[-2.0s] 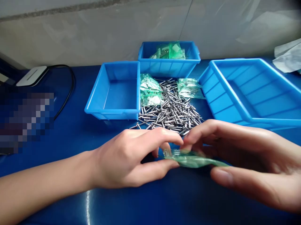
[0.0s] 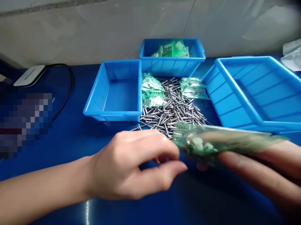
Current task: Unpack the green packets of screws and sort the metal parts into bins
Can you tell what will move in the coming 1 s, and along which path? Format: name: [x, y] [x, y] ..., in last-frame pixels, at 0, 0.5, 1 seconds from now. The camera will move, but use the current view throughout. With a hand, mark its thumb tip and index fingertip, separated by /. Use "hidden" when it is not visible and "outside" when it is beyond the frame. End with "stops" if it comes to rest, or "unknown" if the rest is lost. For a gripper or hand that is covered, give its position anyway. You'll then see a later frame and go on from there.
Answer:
green packet of screws and white plugs: [214, 140] [233, 182] [188, 155]
left hand: [188, 164]/[175, 170] [173, 165]/[185, 166] [177, 173]/[198, 170]

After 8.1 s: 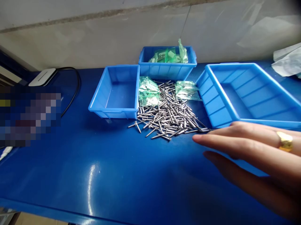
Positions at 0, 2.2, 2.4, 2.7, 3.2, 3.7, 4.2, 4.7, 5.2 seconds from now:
green packet of screws and white plugs: [187, 91] hidden hidden [191, 142] [191, 146] [189, 138] [189, 144] [190, 148] [189, 150]

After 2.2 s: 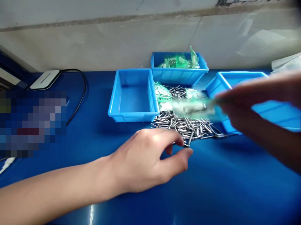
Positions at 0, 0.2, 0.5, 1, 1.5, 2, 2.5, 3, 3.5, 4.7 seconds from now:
green packet of screws and white plugs: hidden hidden [196, 145] [196, 149] [194, 141] [194, 147] [195, 151] [194, 153] [189, 157] [191, 159]
left hand: [186, 148]/[177, 154] [195, 149]/[177, 147] [186, 150]/[186, 152] [182, 146]/[189, 154] [197, 161]/[188, 161] [185, 148]/[181, 160] [184, 148]/[182, 158] [183, 149]/[182, 161] [190, 151]/[165, 171] [188, 147]/[167, 170]

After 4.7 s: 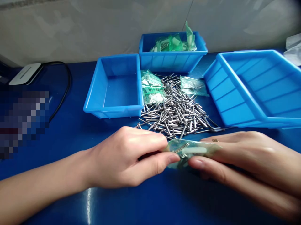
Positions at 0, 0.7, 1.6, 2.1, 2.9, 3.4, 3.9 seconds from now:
green packet of screws and white plugs: [188, 153] [198, 168] [187, 154] [186, 147] [185, 153] [188, 143] [187, 144]
left hand: [175, 146]/[152, 171] [202, 211]/[172, 178] [173, 158]/[201, 149] [178, 167]/[186, 137] [159, 144]/[185, 142] [159, 147]/[194, 154] [170, 139]/[170, 157]
right hand: [175, 186]/[181, 173] [174, 180]/[177, 186] [167, 195]/[158, 157] [178, 155]/[159, 131] [186, 153]/[162, 135] [197, 144]/[200, 134] [206, 144]/[206, 138]

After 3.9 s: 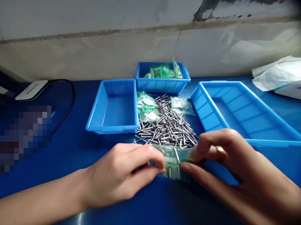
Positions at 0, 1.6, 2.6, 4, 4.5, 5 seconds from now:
green packet of screws and white plugs: [175, 161] [173, 163] [179, 160] hidden [181, 163] [188, 158]
left hand: [161, 157]/[161, 174] [169, 169]/[149, 179] [182, 206]/[175, 177] [166, 165]/[177, 150] [158, 151]/[174, 163] [165, 187]/[171, 185]
right hand: [188, 163]/[190, 156] [178, 165]/[166, 169] [170, 199]/[166, 166] unknown

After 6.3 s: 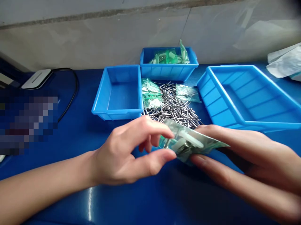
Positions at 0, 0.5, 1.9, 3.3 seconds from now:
green packet of screws and white plugs: [190, 141] [190, 139] [196, 138] [193, 140]
left hand: [176, 154]/[175, 152] [174, 142]/[164, 155] [168, 145]/[168, 154] [166, 146]/[178, 148]
right hand: [184, 157]/[179, 157] [178, 157]/[174, 145] [176, 150]/[177, 136] [180, 149]/[175, 153]

